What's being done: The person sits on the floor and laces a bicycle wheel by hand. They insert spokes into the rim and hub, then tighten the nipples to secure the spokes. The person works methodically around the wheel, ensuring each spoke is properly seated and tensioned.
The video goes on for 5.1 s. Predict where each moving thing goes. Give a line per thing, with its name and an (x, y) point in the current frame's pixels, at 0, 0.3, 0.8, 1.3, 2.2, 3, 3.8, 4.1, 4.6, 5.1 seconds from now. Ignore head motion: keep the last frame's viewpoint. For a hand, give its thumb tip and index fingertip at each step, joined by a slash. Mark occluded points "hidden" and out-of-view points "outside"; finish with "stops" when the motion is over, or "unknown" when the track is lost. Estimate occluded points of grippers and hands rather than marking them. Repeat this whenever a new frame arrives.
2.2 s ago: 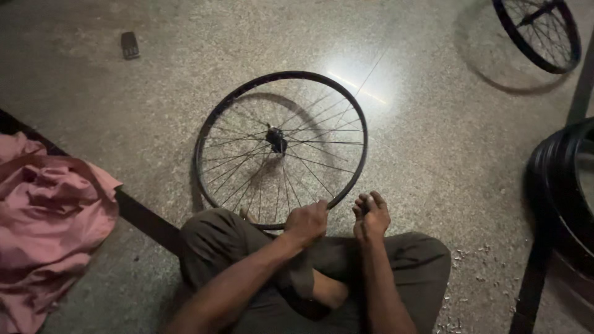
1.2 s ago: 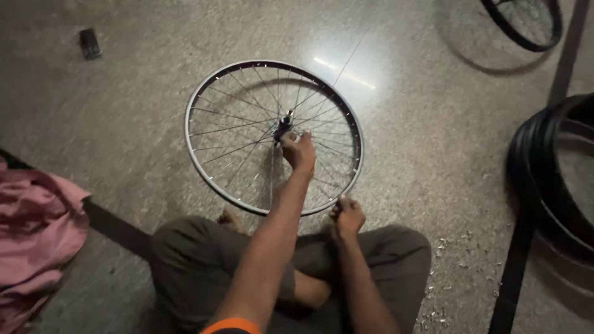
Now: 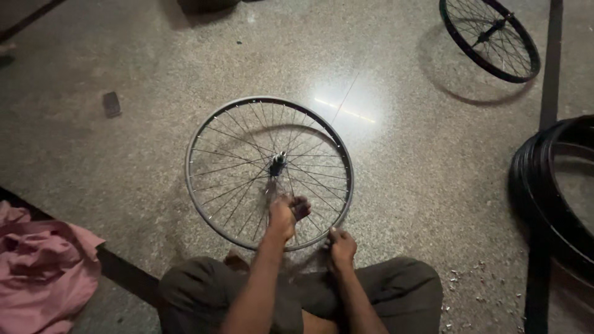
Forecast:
left hand: (288, 196)/(295, 196) (304, 212)/(301, 202) (306, 237)/(304, 241) (310, 222)/(307, 215) (315, 218)/(310, 216) (315, 216)/(310, 215) (316, 217)/(310, 216) (315, 224)/(310, 218) (325, 227)/(321, 228) (327, 221)/(322, 224)
right hand: (332, 229)/(330, 234) (333, 230)/(332, 233) (336, 226)/(336, 225) (324, 234)/(325, 231) (320, 236)/(320, 233) (322, 234)/(323, 231) (320, 233)/(322, 229) (321, 234)/(323, 227) (326, 236)/(328, 230) (327, 235)/(329, 230)

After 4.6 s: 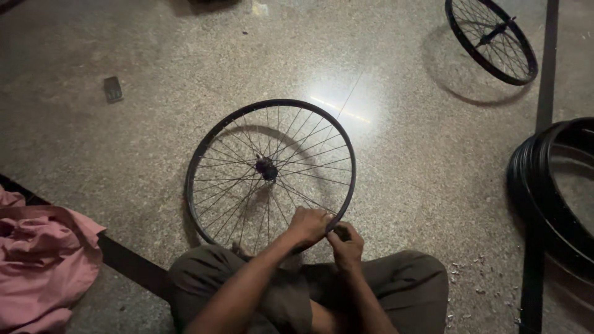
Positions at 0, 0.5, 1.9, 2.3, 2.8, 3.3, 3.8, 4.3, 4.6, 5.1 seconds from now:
left hand: (328, 223)/(324, 223) (330, 216)/(325, 219) (330, 214)/(325, 219) (331, 217)/(324, 219) (328, 220)/(327, 218) (327, 220)/(318, 225) (320, 227)/(318, 226) (323, 227)/(318, 213) (331, 211)/(328, 209) (336, 214)/(333, 223)
right hand: (329, 231)/(331, 225) (331, 230)/(333, 225) (330, 229)/(332, 223) (329, 232)/(334, 223) (337, 230)/(337, 223) (355, 221)/(356, 216) (353, 225)/(353, 217) (350, 221)/(348, 216) (346, 221)/(345, 216) (345, 226)/(345, 221)

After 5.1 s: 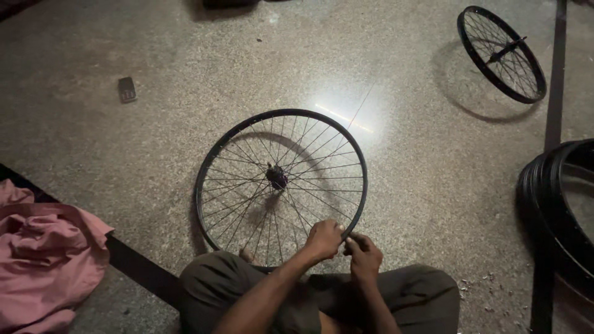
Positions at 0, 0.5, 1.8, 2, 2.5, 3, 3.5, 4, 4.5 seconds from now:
right hand: (349, 240)/(349, 235) (346, 240)/(348, 239) (344, 241)/(344, 238) (345, 240)/(346, 236) (340, 241)/(343, 236) stops

